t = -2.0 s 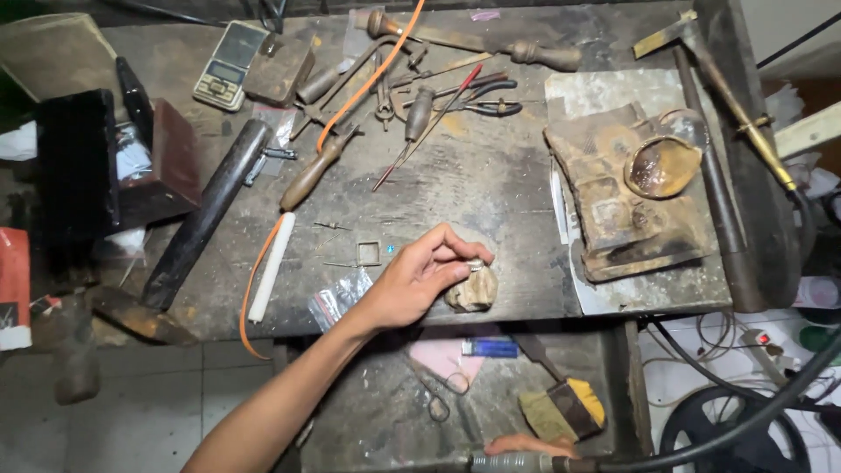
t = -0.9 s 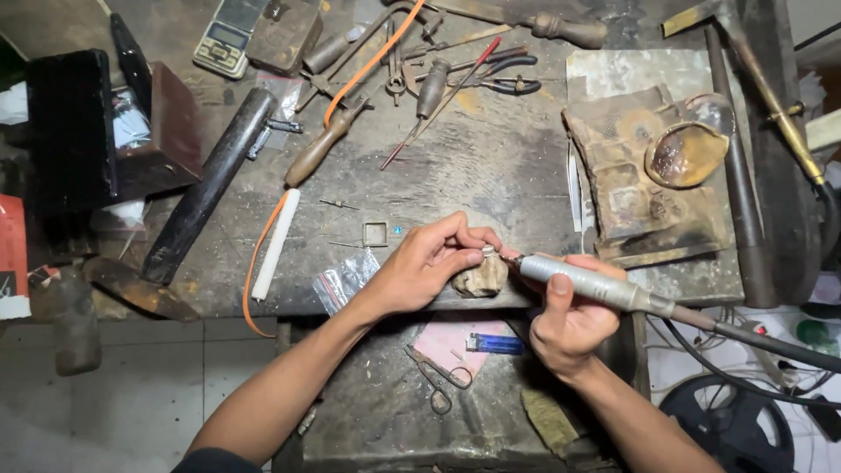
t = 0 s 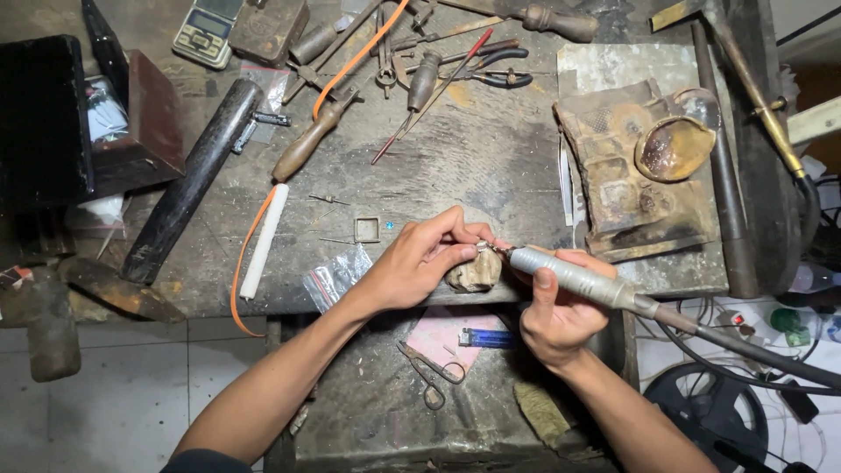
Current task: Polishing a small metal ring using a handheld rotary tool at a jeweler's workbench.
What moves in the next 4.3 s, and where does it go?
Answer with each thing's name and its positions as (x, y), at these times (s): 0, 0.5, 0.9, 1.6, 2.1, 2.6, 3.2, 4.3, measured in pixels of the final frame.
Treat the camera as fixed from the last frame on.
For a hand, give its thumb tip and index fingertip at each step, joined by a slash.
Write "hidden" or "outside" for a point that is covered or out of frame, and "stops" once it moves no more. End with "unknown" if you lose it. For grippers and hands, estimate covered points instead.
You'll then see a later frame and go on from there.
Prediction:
right hand: (539, 263)/(559, 255) (523, 263)/(545, 255) (522, 261)/(543, 250) (529, 259)/(546, 252) (537, 256)/(553, 250) (521, 260)/(541, 251) (517, 259)/(538, 250) (531, 260)/(549, 255)

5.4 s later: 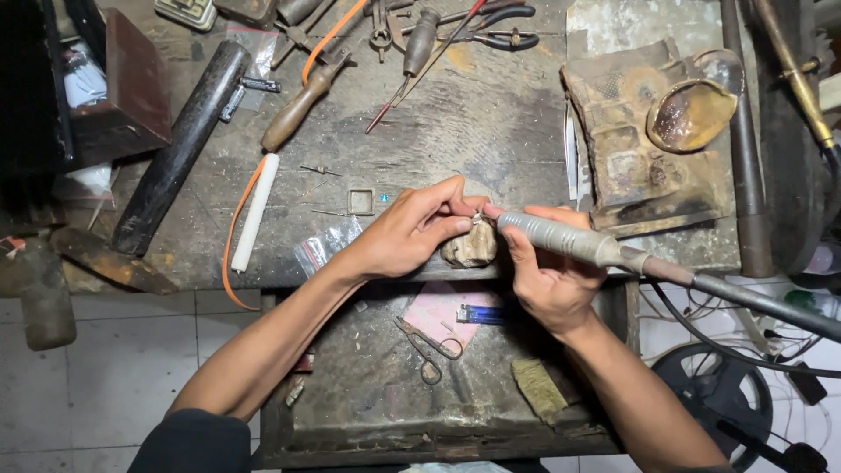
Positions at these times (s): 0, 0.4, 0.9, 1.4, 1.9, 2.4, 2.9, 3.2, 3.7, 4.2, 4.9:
silver rotary tool handpiece: (559, 238) (558, 237) (556, 237) (575, 240) (581, 271) (544, 292) (553, 303) (550, 303) (548, 300) (544, 299) (541, 295)
left hand: (465, 223)/(463, 222) (467, 223)/(464, 220) (468, 223)/(465, 221) (471, 224)/(467, 220) (458, 190)/(470, 186) (479, 226)/(487, 190) (475, 237)/(489, 204) (476, 241)/(487, 204) stops
right hand: (504, 227)/(533, 219) (509, 228)/(535, 220) (507, 229)/(533, 220) (530, 225)/(553, 220) (539, 261)/(547, 249) (498, 287)/(512, 268) (514, 300)/(522, 275) (514, 303)/(521, 278) (511, 302)/(518, 276) (508, 298)/(515, 272) (506, 294)/(514, 269)

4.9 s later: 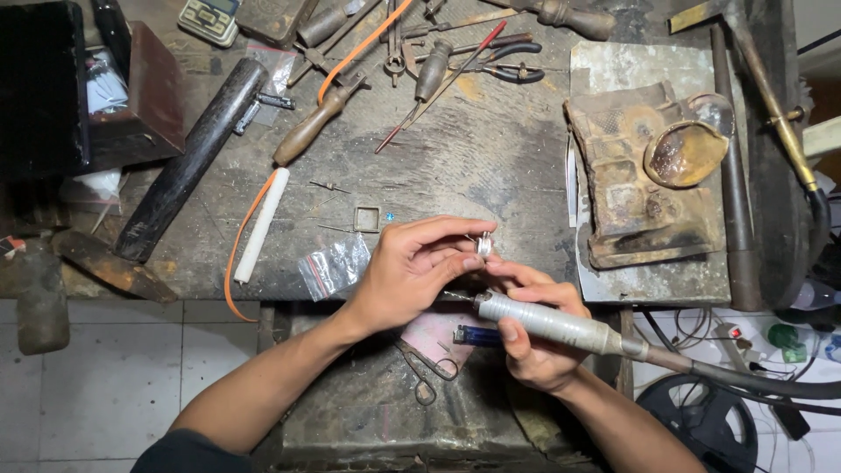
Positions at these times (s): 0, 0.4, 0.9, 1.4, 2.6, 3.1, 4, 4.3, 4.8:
silver rotary tool handpiece: (544, 321) (543, 318) (542, 318) (543, 319) (580, 271) (574, 271) (576, 272) (578, 272) (571, 272)
left hand: (477, 262)/(490, 227) (474, 260)/(490, 230) (474, 260)/(490, 231) (481, 261)/(487, 228) (481, 247)/(477, 242) (484, 248)/(474, 248) stops
right hand: (509, 318)/(518, 294) (508, 316)/(520, 291) (506, 316)/(517, 291) (502, 314)/(518, 293) (548, 253)/(561, 248) (529, 252)/(549, 250) (540, 249)/(549, 247) (542, 251)/(555, 249) (533, 254)/(552, 247)

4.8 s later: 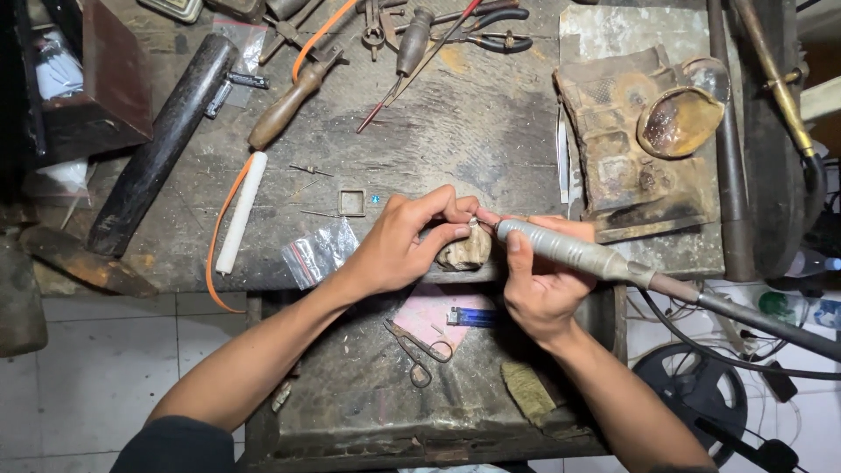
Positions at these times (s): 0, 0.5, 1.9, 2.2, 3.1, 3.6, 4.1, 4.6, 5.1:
silver rotary tool handpiece: (561, 248) (553, 249) (554, 248) (553, 248) (600, 257) (601, 252) (595, 247) (598, 245) (607, 244)
small silver ring: (473, 221) (472, 220) (471, 221) (471, 221) (467, 219) (469, 224) (461, 215) (457, 217) (452, 220)
left hand: (472, 227)/(459, 227) (473, 224)/(459, 228) (476, 232)/(460, 230) (475, 232)/(460, 230) (463, 230)/(461, 212) (473, 238)/(468, 207) (464, 233)/(445, 189) (469, 228)/(468, 198) (470, 240)/(452, 228)
right hand: (522, 231)/(541, 223) (498, 231)/(523, 224) (499, 232)/(525, 225) (497, 230)/(522, 225) (562, 238)/(574, 227) (563, 236)/(574, 224) (560, 229)/(570, 218) (565, 228)/(588, 215) (571, 231)/(609, 217)

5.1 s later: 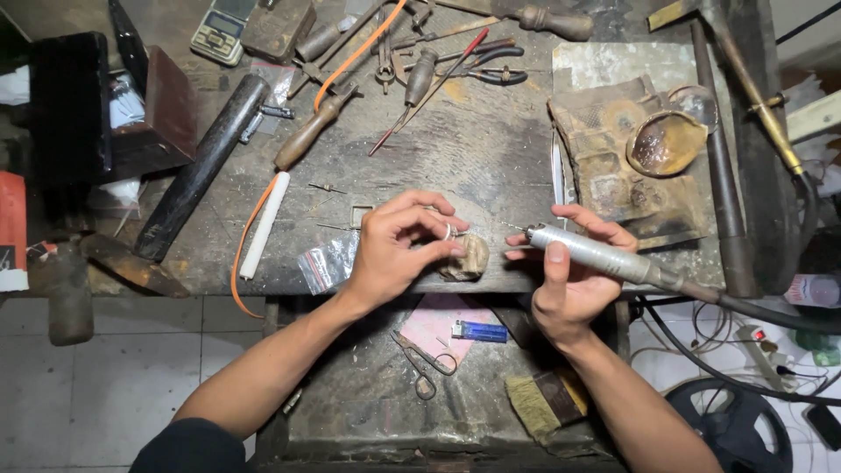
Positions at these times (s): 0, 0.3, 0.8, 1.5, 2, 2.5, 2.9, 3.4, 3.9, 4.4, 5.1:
silver rotary tool handpiece: (590, 252) (590, 255) (586, 263) (588, 255) (576, 272) (546, 300) (537, 302) (530, 303) (533, 299) (562, 282) (581, 262)
small silver ring: (449, 233) (429, 239) (398, 249) (398, 249) (398, 249) (398, 249) (398, 249) (398, 249) (398, 249) (398, 249) hidden
white wax stick: (264, 226) (264, 226) (264, 226) (264, 226) (323, 241) (441, 296) (436, 296) (430, 297) (428, 293) (288, 212) (277, 211)
left hand: (465, 249)/(448, 239) (431, 265)/(417, 265) (420, 320)/(431, 316) (327, 262)/(330, 241) (321, 260)/(316, 249) (438, 316)/(455, 287) (435, 317)/(450, 286) (431, 316)/(447, 284) (425, 313)/(433, 277) (298, 222)/(282, 189) (417, 235)/(430, 216)
right hand: (556, 239)/(593, 228) (558, 242)/(593, 230) (551, 253)/(584, 241) (554, 246)/(587, 234) (538, 269)/(567, 253) (510, 303)/(539, 284) (500, 308)/(526, 287) (492, 308)/(520, 287) (498, 306)/(524, 283) (522, 282)/(554, 266) (546, 253)/(575, 244)

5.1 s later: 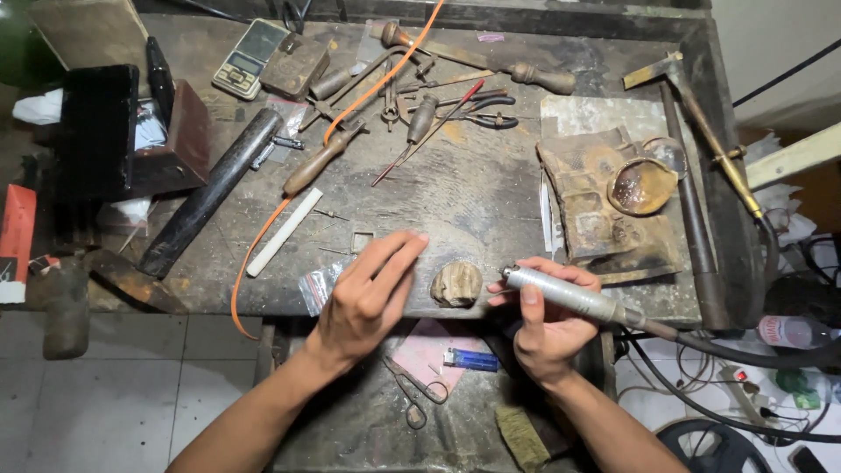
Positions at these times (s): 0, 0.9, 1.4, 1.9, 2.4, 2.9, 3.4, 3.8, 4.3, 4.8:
silver rotary tool handpiece: (564, 293) (573, 292) (572, 284) (572, 283) (571, 282) (568, 282) (562, 282) (565, 284) (552, 278) (550, 285)
left hand: (412, 263)/(425, 245) (449, 262)/(461, 227) (452, 267)/(461, 254) (453, 272)/(458, 264) (451, 267)/(460, 243) (450, 269)/(453, 242) (449, 266)/(454, 241) (451, 267)/(460, 256) (452, 269)/(459, 261) (460, 271)/(463, 263)
right hand: (532, 284)/(559, 276) (550, 280)/(577, 264) (539, 275)/(584, 262) (536, 272)/(583, 260) (534, 271)/(578, 261) (532, 273)/(572, 264) (521, 273)/(574, 266) (524, 276)/(582, 264) (530, 275)/(552, 256) (526, 275)/(549, 269)

